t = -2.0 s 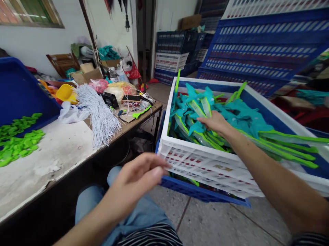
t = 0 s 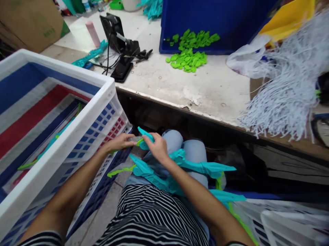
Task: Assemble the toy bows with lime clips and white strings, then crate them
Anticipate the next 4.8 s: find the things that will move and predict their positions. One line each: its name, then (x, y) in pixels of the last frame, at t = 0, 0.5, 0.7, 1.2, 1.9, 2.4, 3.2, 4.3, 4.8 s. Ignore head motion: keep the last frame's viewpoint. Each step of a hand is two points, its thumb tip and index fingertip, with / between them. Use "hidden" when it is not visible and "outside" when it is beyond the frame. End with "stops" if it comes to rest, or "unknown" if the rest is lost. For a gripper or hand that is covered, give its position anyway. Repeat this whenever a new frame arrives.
teal and lime toy bow: (179, 159) (176, 156) (171, 155) (172, 153) (175, 150) (181, 151) (189, 150) (183, 145) (182, 148)
pile of lime clips: (187, 60) (187, 60) (187, 60) (191, 64) (195, 86) (191, 86) stops
lime clip: hidden hidden hidden hidden hidden (222, 111) (190, 154) hidden hidden
left hand: (138, 144)/(137, 142) (138, 143)/(134, 145) (135, 139)/(131, 137) (191, 54)/(188, 47) (196, 78)/(195, 78) (180, 160)/(184, 145) (190, 148)/(181, 147) (177, 150)/(186, 145) (184, 143)/(183, 136)
right hand: (143, 135)/(146, 133) (143, 139)/(145, 132) (175, 99)/(175, 97) (200, 55)/(201, 50) (197, 99)/(196, 94) (218, 111)/(216, 108) (190, 161)/(187, 155) (208, 117)/(203, 115) (219, 105)/(215, 107)

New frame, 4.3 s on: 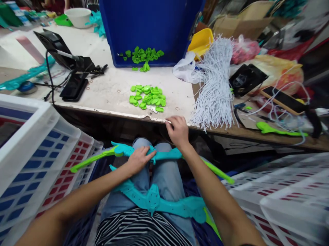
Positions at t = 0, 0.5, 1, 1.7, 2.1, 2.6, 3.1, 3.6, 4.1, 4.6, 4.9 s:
teal and lime toy bow: (153, 200) (153, 200) (153, 200) (153, 200) (153, 200) (151, 192) (152, 185) stops
lime clip: hidden (172, 116) (159, 141) (152, 157) stops
lime clip: hidden hidden hidden hidden hidden (170, 117) (151, 186) (151, 186) (153, 184) hidden hidden
lime clip: hidden hidden hidden hidden hidden hidden hidden hidden hidden (159, 105) (171, 117)
left hand: (148, 161)/(156, 153) (154, 151)/(153, 143) (155, 144)/(155, 149) (156, 153)/(155, 151) (155, 158)/(155, 154) (151, 189)/(152, 175) (154, 173)/(152, 177) (156, 183)/(152, 181) (153, 186)/(155, 173) (153, 192)/(155, 181) (156, 184)/(150, 182)
right hand: (164, 124)/(161, 122) (172, 111)/(171, 113) (159, 143)/(158, 139) (149, 159)/(151, 146) (160, 114)/(159, 106) (169, 116)/(168, 115) (154, 192)/(148, 187) (151, 187)/(152, 179) (157, 133)/(155, 130) (159, 108)/(157, 103) (169, 119)/(168, 118)

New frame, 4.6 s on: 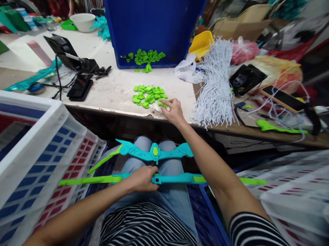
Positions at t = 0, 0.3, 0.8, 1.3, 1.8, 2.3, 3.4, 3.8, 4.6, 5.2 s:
lime clip: (161, 104) (174, 115) (155, 183) (155, 186) (154, 183) hidden (156, 172) (154, 176) (152, 180) (152, 180)
white string: hidden hidden hidden hidden hidden hidden hidden hidden (268, 169) (252, 178)
white string: hidden hidden hidden hidden hidden hidden hidden hidden (242, 147) (232, 146)
left hand: (157, 186)/(158, 176) (159, 179)/(153, 177) (161, 172)/(151, 176) (158, 182)/(153, 177) (156, 183)/(153, 178) (157, 183)/(157, 176) (150, 182)/(159, 175) (144, 183)/(160, 182) (185, 220)/(188, 218) (216, 225)/(217, 226)
right hand: (162, 107)/(160, 101) (171, 117)/(170, 116) (156, 190)/(152, 180) (154, 184)/(157, 171) (151, 185)/(155, 171) (151, 186)/(154, 169) (185, 159)/(180, 154) (203, 119)/(206, 122) (242, 210)/(239, 212) (246, 237)/(239, 234)

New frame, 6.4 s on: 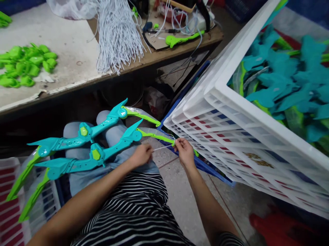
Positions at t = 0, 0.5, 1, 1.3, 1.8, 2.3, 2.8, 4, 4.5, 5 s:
teal and lime toy bow: (84, 133) (84, 133) (84, 133) (84, 133) (84, 133) (84, 133) (84, 133) (82, 131) (102, 132) (103, 139)
teal and lime toy bow: (96, 156) (96, 156) (96, 156) (95, 157) (95, 170) stops
lime clip: (84, 131) (84, 131) (84, 131) (84, 131) (84, 131) (84, 131) (84, 131) (81, 128) (101, 130) (102, 137)
white string: (162, 148) (122, 175) (123, 170) (143, 167) stops
white string: (175, 138) (173, 135) (171, 132) (170, 130) (159, 115) (159, 124) (159, 122) (94, 138) (114, 142) (133, 137)
left hand: (152, 150)/(151, 156) (65, 219)/(61, 230) unknown
right hand: (174, 139)/(176, 141) (173, 142)/(176, 144) (174, 141)/(177, 143) (174, 131)/(175, 131) (160, 121)/(160, 121) (157, 123)/(156, 124) (157, 124)/(156, 124) (84, 135)/(81, 128) (124, 101)/(132, 108) (129, 109)/(137, 114)

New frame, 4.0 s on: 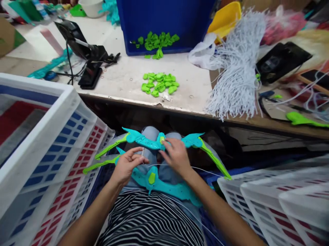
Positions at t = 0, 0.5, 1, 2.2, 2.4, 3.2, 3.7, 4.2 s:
teal and lime toy bow: (161, 142) (159, 145) (157, 152) (151, 137) (152, 138) (150, 140) (145, 143) (148, 143)
lime clip: (162, 140) (159, 143) (157, 151) hidden hidden hidden hidden hidden
white string: (190, 167) (179, 170) (193, 177) (143, 148) (142, 147) (142, 148) (135, 149) (110, 113)
left hand: (143, 156)/(140, 153) (186, 132)/(187, 134) (199, 143)/(199, 143) (107, 124)/(108, 128) (105, 122)/(108, 125) (105, 117)/(104, 119) (101, 125)/(103, 127) (109, 129)/(113, 127)
right hand: (166, 150)/(165, 142) (203, 138)/(202, 147) (201, 147)/(202, 154) (151, 140)/(146, 135) (150, 140)/(146, 134) (150, 141)/(146, 137) (103, 125)/(106, 128) (120, 87)/(116, 90)

